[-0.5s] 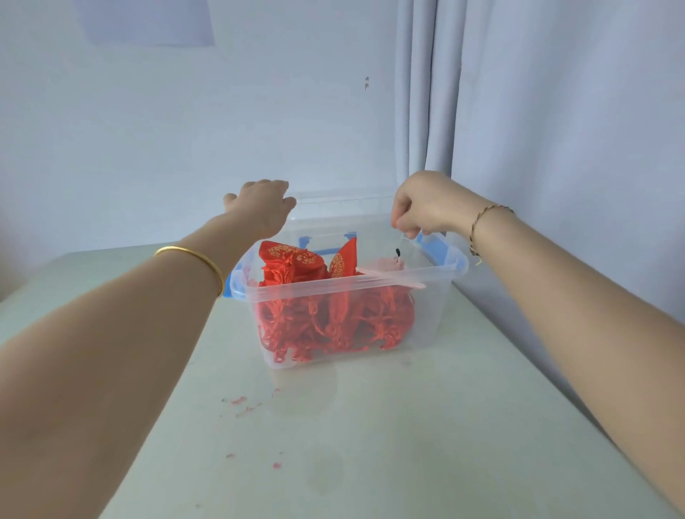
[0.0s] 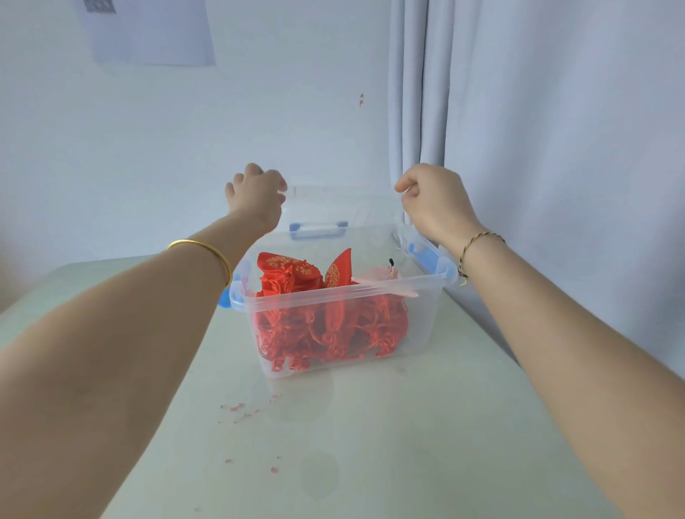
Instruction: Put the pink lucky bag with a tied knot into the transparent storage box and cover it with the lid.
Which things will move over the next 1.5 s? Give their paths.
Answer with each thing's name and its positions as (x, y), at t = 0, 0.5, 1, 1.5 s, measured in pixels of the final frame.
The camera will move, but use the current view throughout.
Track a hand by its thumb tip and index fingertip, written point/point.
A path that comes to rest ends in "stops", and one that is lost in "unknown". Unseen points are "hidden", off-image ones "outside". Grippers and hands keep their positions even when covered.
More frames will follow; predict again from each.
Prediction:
transparent box lid with blue handle: (330, 222) (346, 237) (340, 252) (339, 252)
left hand: (274, 188)/(278, 182) (290, 253)/(298, 234) (243, 271)/(240, 247) (249, 272)/(211, 257)
right hand: (421, 189)/(399, 182) (458, 206)/(449, 188) (439, 250)/(422, 252) (433, 254)/(460, 239)

